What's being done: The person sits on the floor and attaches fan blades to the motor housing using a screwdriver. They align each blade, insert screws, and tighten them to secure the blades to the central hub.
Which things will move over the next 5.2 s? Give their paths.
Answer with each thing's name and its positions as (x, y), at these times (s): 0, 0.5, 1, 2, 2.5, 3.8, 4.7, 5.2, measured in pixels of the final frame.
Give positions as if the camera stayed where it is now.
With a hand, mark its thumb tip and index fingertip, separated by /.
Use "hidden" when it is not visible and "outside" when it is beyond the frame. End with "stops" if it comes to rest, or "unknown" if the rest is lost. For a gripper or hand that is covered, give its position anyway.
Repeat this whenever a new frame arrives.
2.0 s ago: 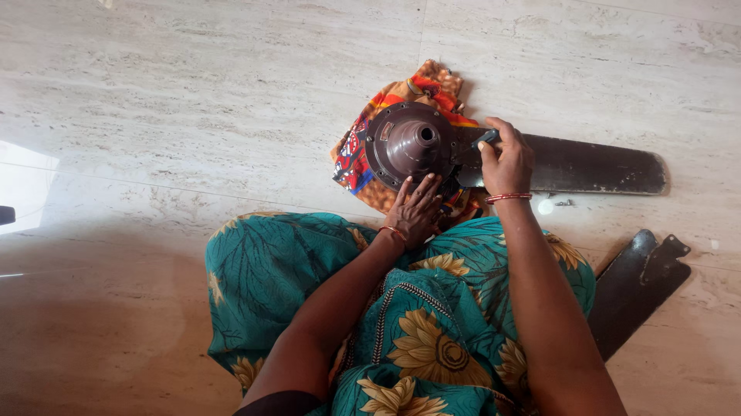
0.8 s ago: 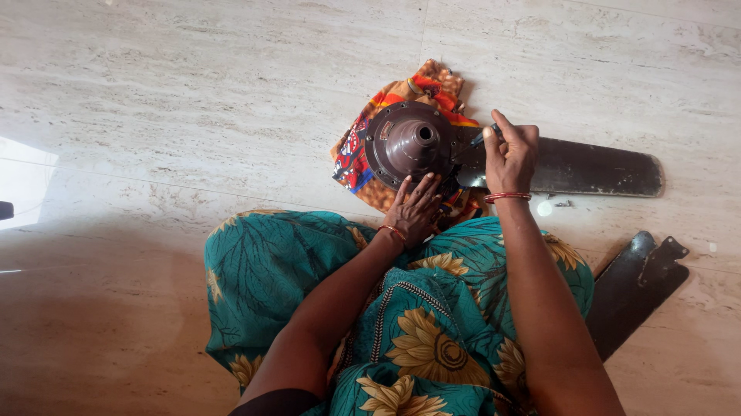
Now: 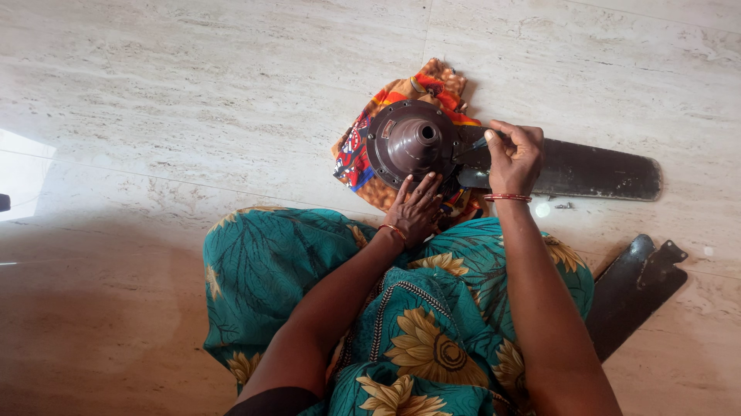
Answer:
right hand: (487, 134)/(493, 123) (487, 132)/(493, 125) (488, 135)/(496, 125) (495, 134)/(507, 113) (493, 132)/(498, 119) (500, 132)/(505, 119) (500, 136)/(503, 118) (500, 129)/(499, 114)

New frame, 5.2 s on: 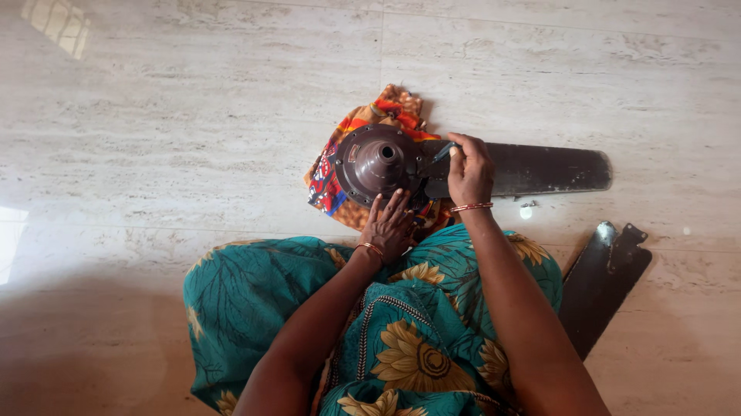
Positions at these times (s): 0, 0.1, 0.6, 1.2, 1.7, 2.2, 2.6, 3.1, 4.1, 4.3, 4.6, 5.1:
dark-handled screwdriver: (439, 156) (441, 154) (451, 152) (445, 154) (441, 161) (443, 165) (492, 158) (465, 161) (462, 164) (475, 158) (460, 164) (452, 164)
left hand: (416, 241)/(412, 212) (415, 240)/(412, 212) (412, 243)/(413, 210) (436, 233)/(440, 195) (432, 226)/(434, 193) (435, 232)/(432, 202) (431, 242)/(429, 208) (427, 233)/(429, 200) (429, 228)/(429, 197) (428, 227)/(429, 196) stops
right hand: (455, 146)/(452, 133) (455, 146)/(451, 132) (460, 145)/(468, 134) (451, 149)/(459, 136) (448, 153)/(455, 139) (459, 154)/(461, 143) (504, 134)/(501, 119) (469, 138)/(481, 119) (476, 152)/(482, 149) (480, 154)/(490, 146) (466, 154)/(477, 152) (461, 159)/(468, 146)

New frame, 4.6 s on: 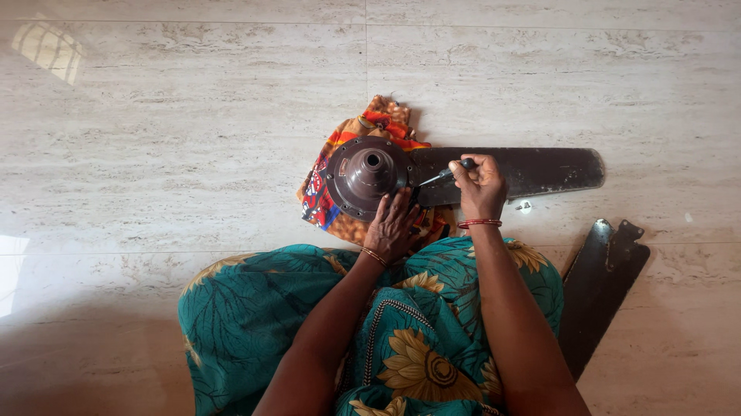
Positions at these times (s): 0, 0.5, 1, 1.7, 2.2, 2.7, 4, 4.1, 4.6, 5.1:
dark-handled screwdriver: (447, 172) (439, 173) (437, 172) (432, 172) (428, 169) (431, 168) hidden hidden hidden hidden
left hand: (420, 236)/(417, 203) (425, 234)/(414, 201) (420, 237)/(411, 205) (421, 238)/(410, 206) (421, 236)/(409, 206) (421, 236)/(409, 206) (374, 247)/(370, 226) (373, 246)/(369, 225) (375, 243)/(371, 225) (383, 236)/(383, 216)
right hand: (453, 163)/(463, 160) (448, 167)/(455, 154) (447, 168)/(451, 152) (430, 170)/(437, 158) (438, 165)/(438, 148) (444, 163)/(445, 149) (416, 180)/(425, 176) (409, 185)/(420, 180) (407, 185)/(413, 179) (410, 183)/(413, 176)

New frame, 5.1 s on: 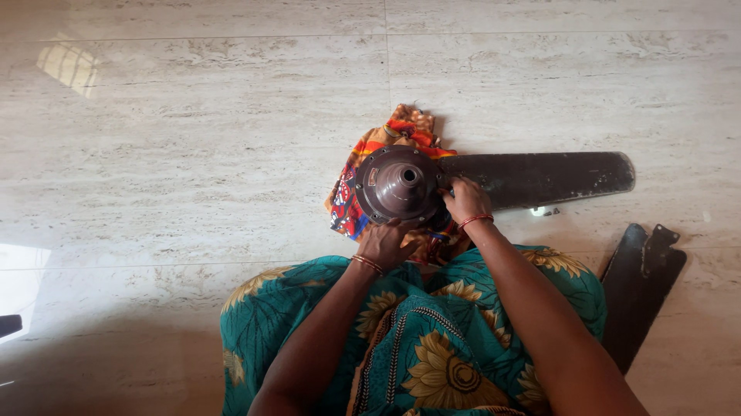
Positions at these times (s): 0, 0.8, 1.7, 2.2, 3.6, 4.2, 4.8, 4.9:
dark-handled screwdriver: hidden hidden hidden hidden (614, 221) (579, 234) (566, 178) (539, 205)
left hand: (418, 244)/(416, 224) (435, 250)/(429, 195) (434, 248)/(436, 221) (432, 255)/(430, 230) (423, 256)/(422, 232) (424, 255)/(423, 232) (418, 252)/(417, 233) (419, 250)/(416, 232)
right hand: (441, 191)/(444, 184) (439, 198)/(442, 185) (443, 195)/(448, 184) (445, 196)/(448, 184) (592, 219)/(598, 216) (565, 231)/(568, 230) (544, 169)/(551, 164) (525, 166)/(540, 161)

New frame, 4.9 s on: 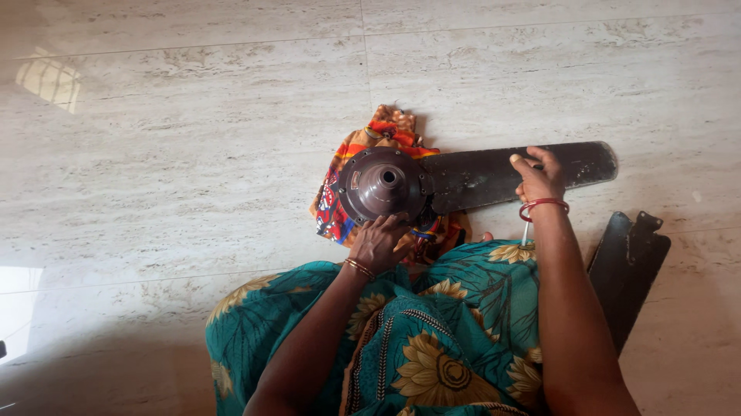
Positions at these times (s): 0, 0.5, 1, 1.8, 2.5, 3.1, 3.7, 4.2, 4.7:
dark-handled screwdriver: (531, 196) (498, 217) (506, 202) hidden hidden (508, 192) (427, 207) (415, 215) (410, 219)
dark brown fan blade: (516, 174) (522, 176) (533, 163) (647, 319) (639, 336) (611, 328) stops
left hand: (412, 246)/(409, 229) (415, 249)/(411, 232) (414, 248)/(414, 229) (414, 244)/(413, 226) (397, 238)/(388, 228) (393, 243)/(385, 232) (400, 260)/(397, 219) stops
right hand: (516, 158)/(530, 152) (497, 182)/(504, 191) (524, 163)/(525, 174) (620, 277)/(615, 286) (591, 243)/(605, 230) (527, 159)/(523, 158) (427, 193)/(428, 182) (413, 202)/(413, 187) (407, 218)/(415, 212)

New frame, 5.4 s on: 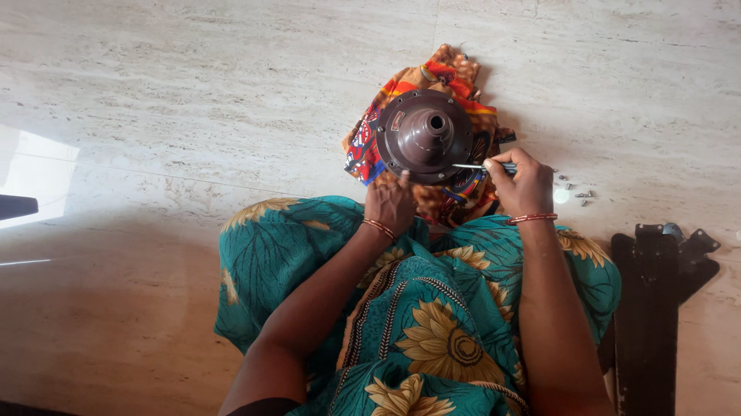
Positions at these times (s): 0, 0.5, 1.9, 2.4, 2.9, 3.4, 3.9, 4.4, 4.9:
dark-handled screwdriver: (486, 168) (549, 151) hidden (729, 373) outside (536, 206) (545, 156) (461, 197) (437, 191)
dark brown fan blade: (646, 329) (646, 329) (633, 331) (666, 328) (714, 208) (398, 148) outside (278, 105) (295, 131)
right hand: (486, 160)/(494, 160) (554, 148)/(564, 153) (616, 334)/(656, 362) (712, 340)/(722, 329) (735, 275)/outside (488, 183)/(509, 177) (522, 132)/(516, 129) (442, 189)/(438, 190) (418, 189)/(415, 190)

